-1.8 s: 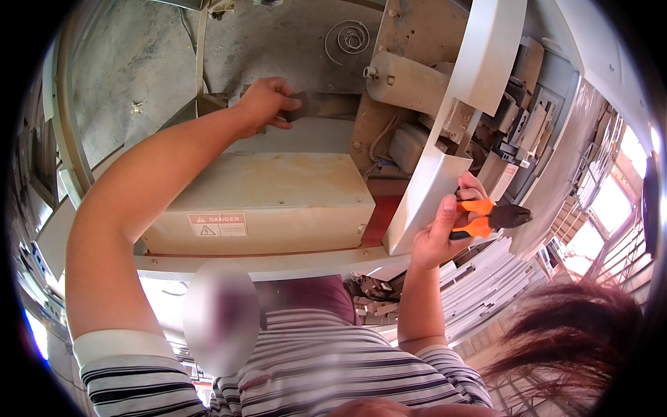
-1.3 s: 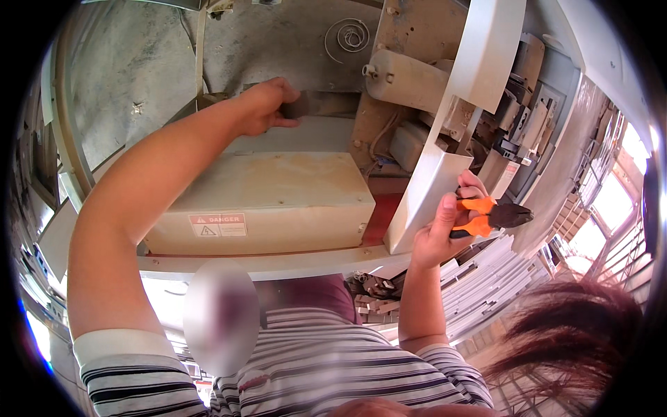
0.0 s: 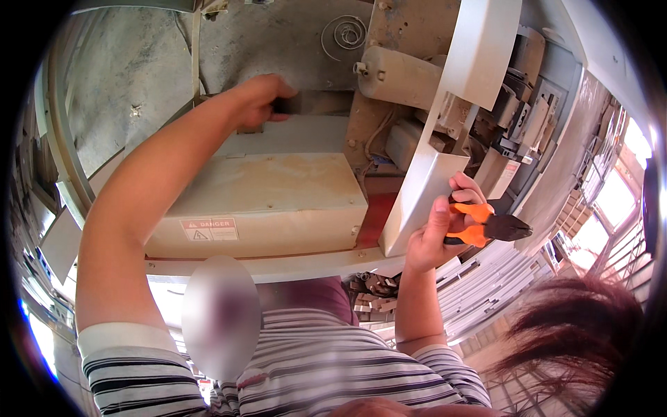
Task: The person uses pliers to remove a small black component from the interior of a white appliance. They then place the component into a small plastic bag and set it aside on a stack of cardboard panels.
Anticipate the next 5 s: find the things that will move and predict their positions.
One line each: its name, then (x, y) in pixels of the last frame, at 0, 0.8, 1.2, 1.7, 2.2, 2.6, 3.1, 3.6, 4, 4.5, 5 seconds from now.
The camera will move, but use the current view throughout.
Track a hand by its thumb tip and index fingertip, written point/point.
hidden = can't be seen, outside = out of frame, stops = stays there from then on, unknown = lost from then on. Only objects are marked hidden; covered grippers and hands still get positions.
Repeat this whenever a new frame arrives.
orange-handled pliers: (484, 225) (475, 223) (472, 224) (472, 224) (470, 224) (467, 223) (468, 224) (470, 223) (467, 218) (464, 215) (463, 213)
left hand: (296, 87)/(291, 90) (294, 84)/(290, 88) (289, 89)/(291, 93) (292, 91)/(289, 93) (289, 100)/(295, 93) (288, 103)/(294, 94) (288, 100)/(291, 93) (289, 99)/(290, 93) (288, 103)/(294, 93) (284, 108)/(295, 91) (292, 106)/(298, 95)
right hand: (442, 199)/(463, 194) (436, 197)/(456, 191) (434, 197)/(454, 190) (434, 195)/(454, 192) (433, 196)/(454, 192) (432, 195)/(451, 193) stops

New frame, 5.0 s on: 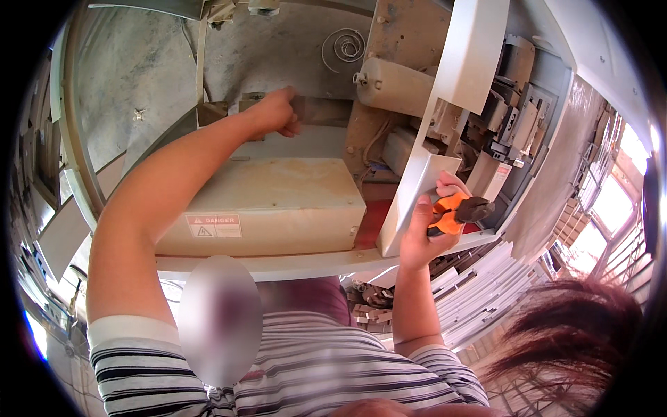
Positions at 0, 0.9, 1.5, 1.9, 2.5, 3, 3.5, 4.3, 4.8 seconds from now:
orange-handled pliers: (456, 213) (466, 208) (486, 221) (493, 222) (491, 223) (487, 212) (296, 100) (276, 101) (285, 108)
small black component: (298, 108) (299, 111) (299, 112) (302, 116) (312, 118) hidden hidden hidden hidden
left hand: (294, 115)/(300, 104) (303, 113)/(305, 100) (313, 70)/(333, 95) (315, 74)/(328, 99) (319, 77)/(323, 101) (314, 61)/(301, 76) (67, 204)/(44, 199) (95, 203)/(92, 197) (93, 203)/(91, 199)
right hand: (426, 193)/(442, 190) (426, 198)/(443, 188) (437, 209)/(458, 198) (441, 215)/(453, 200) (439, 217)/(449, 201) (443, 206)/(452, 194) (309, 114)/(309, 97) (291, 116)/(303, 105) (288, 111)/(302, 99)

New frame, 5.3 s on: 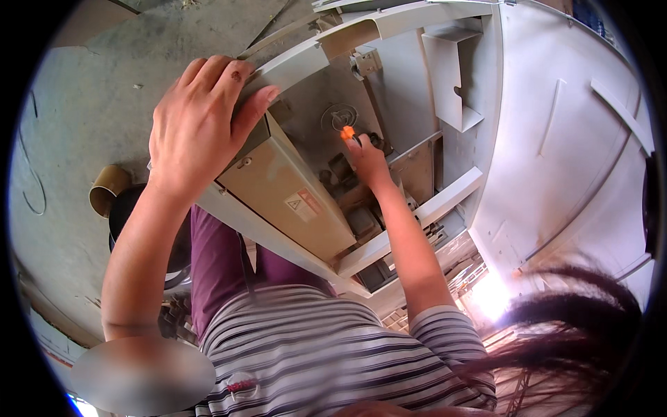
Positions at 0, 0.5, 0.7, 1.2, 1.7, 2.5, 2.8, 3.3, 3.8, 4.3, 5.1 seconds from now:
orange-handled pliers: (348, 133) (346, 156) (344, 129) (337, 159) (355, 135) (347, 143) (344, 141) (412, 246) (372, 277) (366, 269) (362, 276)
left hand: (263, 87)/(247, 69) (256, 86)/(250, 66) (255, 81)/(244, 62) (269, 85)/(255, 65) (265, 85)/(250, 68) (262, 86)/(250, 69) (260, 87)/(250, 66) (391, 169)/(383, 165) (348, 130)/(335, 143) (343, 136)/(338, 148) (345, 135)/(338, 149)
right hand: (351, 144)/(358, 148) (348, 161)/(353, 164) (348, 137)/(350, 142) (336, 155)/(345, 160) (345, 144)/(359, 139) (329, 159)/(342, 155) (328, 158)/(343, 156) (395, 240)/(400, 228) (363, 270)/(364, 268) (359, 263)/(356, 261) (352, 272)/(354, 265)

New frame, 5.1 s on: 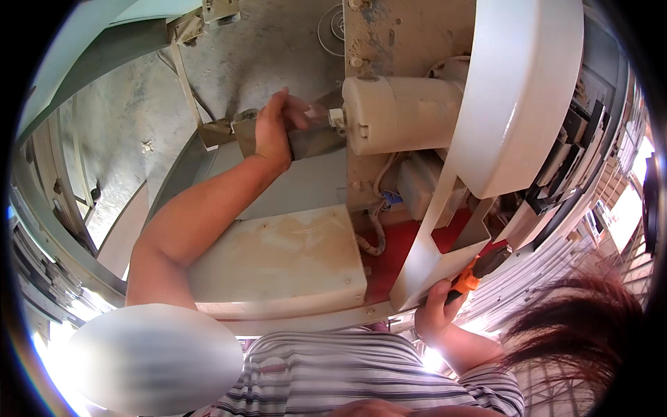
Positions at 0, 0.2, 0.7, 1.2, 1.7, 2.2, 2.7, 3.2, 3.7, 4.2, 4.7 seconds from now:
orange-handled pliers: (470, 276) (469, 276) (464, 252) (467, 242) (469, 241) (472, 244) (473, 248) (478, 251) (481, 238) (419, 152) (334, 122)
left hand: (282, 91)/(303, 108) (281, 92)/(301, 108) (270, 94)/(289, 103) (283, 148)/(288, 143) (291, 147)/(291, 148) (287, 139)/(280, 146) (282, 149)/(280, 147) (286, 151)/(282, 151) (284, 151)/(285, 152) (108, 317)/(88, 315) (137, 298)/(116, 295)
right hand: (439, 284)/(457, 254) (436, 285)/(443, 259) (438, 271)/(456, 247) (443, 268)/(457, 243) (443, 266)/(463, 242) (443, 265)/(461, 242) (441, 267)/(466, 241) (448, 269)/(464, 244) (449, 267)/(467, 238) (362, 265)/(369, 229) (299, 159)/(292, 146)

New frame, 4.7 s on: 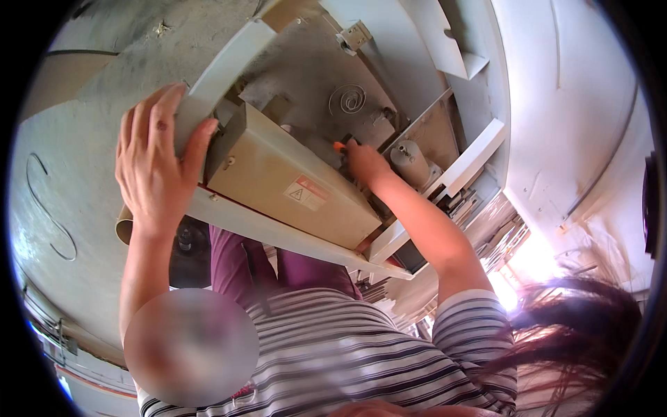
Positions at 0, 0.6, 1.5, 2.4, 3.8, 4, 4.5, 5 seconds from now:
orange-handled pliers: (341, 147) (333, 107) (251, 178) (290, 202) stops
small black component: (348, 143) (348, 143) (348, 143) (343, 143) (335, 141) stops
left hand: (201, 119)/(180, 82) (202, 124)/(178, 88) (291, 214)/(266, 167) (285, 216)/(302, 195) (331, 138)/(334, 133) (331, 138)/(334, 133) (334, 142)/(330, 139) (332, 142)/(328, 139)
right hand: (350, 151)/(351, 142) (349, 130)/(351, 120) (278, 263)/(262, 214) (338, 152)/(350, 132) (333, 153)/(342, 138) stops

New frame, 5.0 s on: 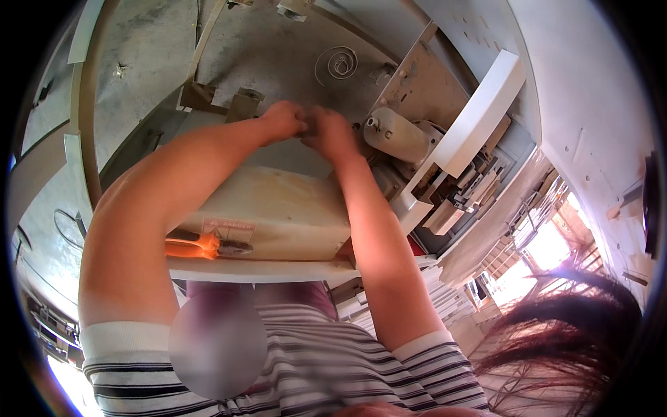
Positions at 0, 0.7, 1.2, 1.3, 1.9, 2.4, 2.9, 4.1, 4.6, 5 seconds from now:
orange-handled pliers: (206, 246) (206, 246) (206, 246) (206, 246) (205, 249) (262, 202) (338, 120) (291, 96) (301, 90) (290, 92)
left hand: (303, 128)/(298, 126) (303, 118)/(298, 123) (305, 120)/(297, 125) (306, 121)/(297, 122) (184, 258)/(169, 231) (227, 245)/(217, 225) (78, 192)/(57, 181) (80, 192)/(82, 189) stops
right hand: (307, 138)/(313, 119) (306, 141)/(311, 121) (305, 139)/(309, 122) (305, 139)/(308, 122) (320, 182)/(320, 171) (257, 295)/(248, 228) (331, 124)/(337, 121) (297, 122)/(311, 114) (299, 101)/(318, 95) (294, 114)/(308, 106)

